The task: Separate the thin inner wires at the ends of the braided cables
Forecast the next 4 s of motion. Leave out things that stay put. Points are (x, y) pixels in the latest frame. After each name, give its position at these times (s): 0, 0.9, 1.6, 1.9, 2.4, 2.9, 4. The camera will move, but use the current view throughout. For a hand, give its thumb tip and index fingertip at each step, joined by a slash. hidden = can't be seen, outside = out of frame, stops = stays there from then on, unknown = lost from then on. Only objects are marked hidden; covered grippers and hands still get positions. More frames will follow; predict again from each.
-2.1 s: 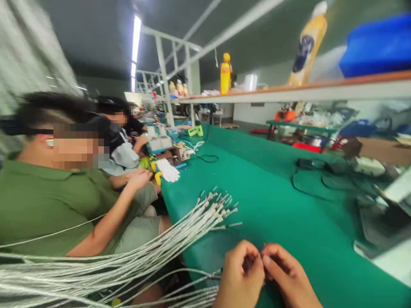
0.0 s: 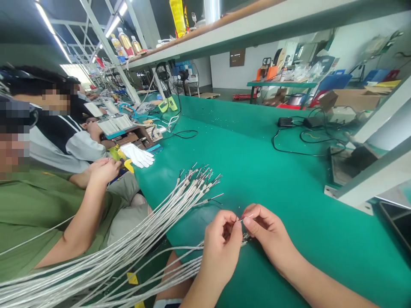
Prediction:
right hand: (246, 218)/(249, 224) (245, 215)/(248, 221) (251, 208)/(251, 218) (250, 210)/(246, 214) unknown

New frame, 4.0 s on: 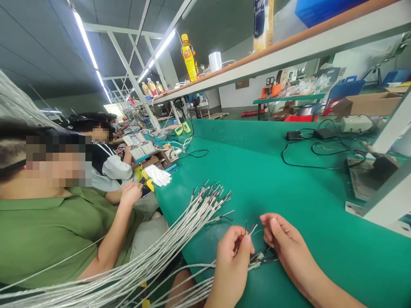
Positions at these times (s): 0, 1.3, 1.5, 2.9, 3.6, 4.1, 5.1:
braided silver cable with thin inner wires: (249, 236) (256, 236) (257, 238) (254, 235) (253, 233) (240, 227) (253, 232)
left hand: (248, 234)/(248, 241) (256, 241)/(256, 257) (257, 242)/(256, 258) (253, 239)/(254, 254) (251, 236)/(253, 251) (238, 234)/(245, 239) (250, 235)/(255, 246)
right hand: (271, 218)/(262, 223) (261, 224)/(270, 241) (260, 226)/(270, 240) (261, 214)/(274, 230) (276, 203)/(281, 216) unknown

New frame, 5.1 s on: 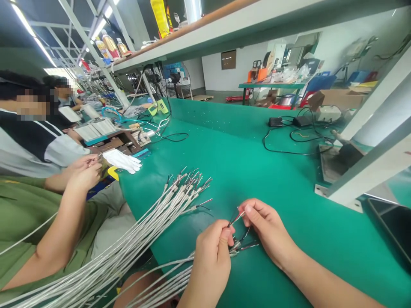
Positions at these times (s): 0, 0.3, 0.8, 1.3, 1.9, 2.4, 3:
left hand: (227, 228)/(233, 237) (228, 229)/(233, 239) (225, 226)/(230, 236) (224, 227)/(230, 235) (227, 230)/(230, 242) (222, 226)/(225, 243) (222, 226)/(225, 243)
right hand: (247, 205)/(242, 214) (246, 207)/(241, 216) (245, 212)/(239, 218) (246, 220)/(238, 225) (232, 228)/(238, 232) (235, 226)/(242, 232) (237, 227)/(242, 225)

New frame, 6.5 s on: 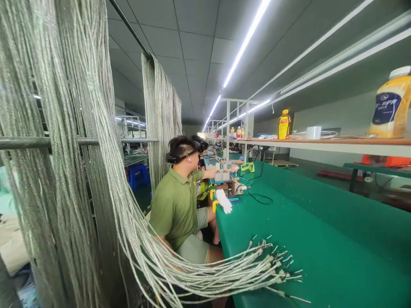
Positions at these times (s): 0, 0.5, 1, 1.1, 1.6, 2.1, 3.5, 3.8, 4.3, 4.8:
braided silver cable with thin inner wires: hidden (277, 228) (309, 302) outside outside outside (276, 233) hidden hidden hidden
left hand: (208, 154)/(223, 165) (268, 218)/(267, 213) outside outside outside outside (272, 245)/(276, 238) (266, 306)/(271, 294) outside outside

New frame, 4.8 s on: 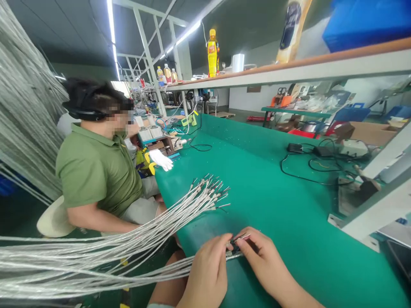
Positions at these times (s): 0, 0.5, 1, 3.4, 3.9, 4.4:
left hand: (225, 250)/(234, 239) (233, 245)/(235, 245) (231, 242)/(235, 245) unknown

